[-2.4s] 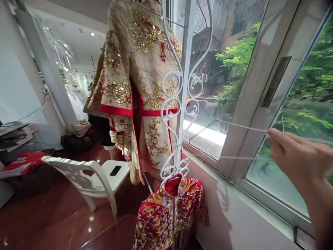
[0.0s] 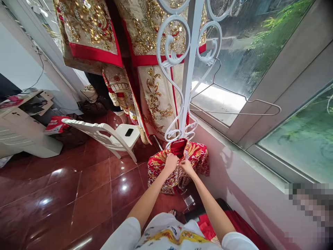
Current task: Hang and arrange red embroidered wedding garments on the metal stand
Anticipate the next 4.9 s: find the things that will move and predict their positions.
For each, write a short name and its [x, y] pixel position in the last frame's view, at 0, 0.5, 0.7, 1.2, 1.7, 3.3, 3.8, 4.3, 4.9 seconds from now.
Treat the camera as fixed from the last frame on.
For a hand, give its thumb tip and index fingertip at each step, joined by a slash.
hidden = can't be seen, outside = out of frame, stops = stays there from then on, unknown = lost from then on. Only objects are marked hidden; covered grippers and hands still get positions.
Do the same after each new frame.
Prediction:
red embroidered jacket: [177, 167] [177, 162] [179, 160] [177, 159] [175, 165] hidden hidden hidden hidden
red embroidered pleated skirt: hidden [175, 150] [175, 150] [175, 150] [175, 150] [163, 163] [163, 164] [161, 169] [180, 153]
dark red hanger with black arms: [178, 145] [178, 145] [178, 145] [178, 145] [178, 145] [171, 146] [172, 145] [182, 146] [180, 45]
left hand: [178, 161]/[178, 164] [169, 166]/[169, 169] [155, 156]/[155, 159] [153, 160]/[150, 153] [153, 146]/[154, 140] [156, 146]/[152, 147] [157, 147]/[152, 148] [155, 140]/[155, 143] [149, 67]/[137, 81]
right hand: [178, 164]/[178, 167] [177, 181]/[178, 184] unknown

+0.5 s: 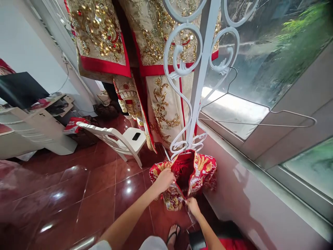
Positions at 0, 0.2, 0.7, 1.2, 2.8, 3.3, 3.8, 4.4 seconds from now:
red embroidered pleated skirt: [183, 170] [183, 170] [183, 170] [183, 170] [166, 183] [166, 184] [162, 202] [186, 185]
dark red hanger with black arms: [184, 157] [184, 157] [184, 157] [184, 157] [177, 159] [178, 158] [188, 163] [191, 55]
left hand: [173, 180]/[173, 184] [158, 168]/[159, 172] [156, 171]/[153, 163] [158, 156]/[159, 149] [160, 157]/[156, 156] [161, 158]/[156, 158] [159, 153]/[159, 155] [154, 79]/[143, 93]

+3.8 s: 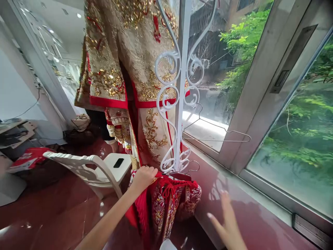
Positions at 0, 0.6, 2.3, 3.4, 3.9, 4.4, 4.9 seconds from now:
red embroidered pleated skirt: [164, 205] [181, 185] [173, 186] [179, 199] [182, 205] [187, 214] [181, 203]
dark red hanger with black arms: [180, 176] [174, 101] [174, 115] stops
left hand: [153, 172]/[153, 174] [152, 114]/[141, 122] [162, 224]/[159, 219] outside/[164, 235] [172, 159]/[167, 157] [177, 166]/[171, 167] [177, 167]/[173, 167]
right hand: [209, 213]/[213, 194] [201, 111]/[200, 108] [188, 193]/[187, 191] [221, 238]/[209, 228] [181, 153]/[180, 151] [178, 163]/[180, 164] [183, 158]/[179, 157]

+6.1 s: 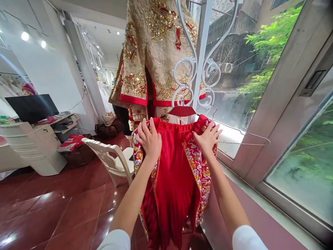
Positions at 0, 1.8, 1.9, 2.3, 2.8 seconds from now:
red embroidered pleated skirt: [174, 177] [188, 197] [186, 198] [169, 204] [172, 230]
left hand: [159, 133]/[152, 119] [145, 138]/[148, 138] [146, 135]/[149, 134] [137, 134]/[140, 135] [142, 231]/[140, 232]
right hand: [197, 131]/[214, 120] [233, 206]/[219, 183] [225, 201]/[215, 184] [191, 198]/[185, 198] [211, 212]/[206, 205]

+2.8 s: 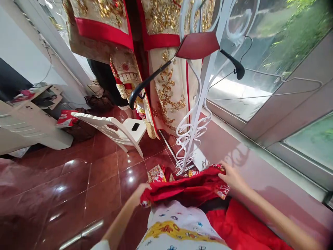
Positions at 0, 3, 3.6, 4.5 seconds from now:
red embroidered pleated skirt: [185, 189] hidden [197, 133] [187, 132]
left hand: [156, 191]/[155, 192] [248, 57]/[250, 48] [261, 41]/[251, 55] [244, 47]/[242, 59]

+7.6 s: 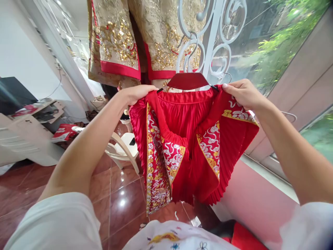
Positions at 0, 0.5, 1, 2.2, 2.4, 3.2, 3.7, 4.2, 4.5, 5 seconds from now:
red embroidered pleated skirt: [187, 142] [189, 143] [189, 144] [180, 141] [181, 141] [181, 141] [184, 142] [180, 137] [181, 135] [183, 134]
left hand: [159, 86]/[157, 93] [163, 86]/[154, 100] [152, 97]/[148, 107] [164, 167]/[162, 157] [156, 169]/[157, 158] [175, 172]/[175, 165] [186, 172]/[187, 170] [188, 174]/[192, 168] [192, 176]/[195, 176] [194, 175]/[198, 175]

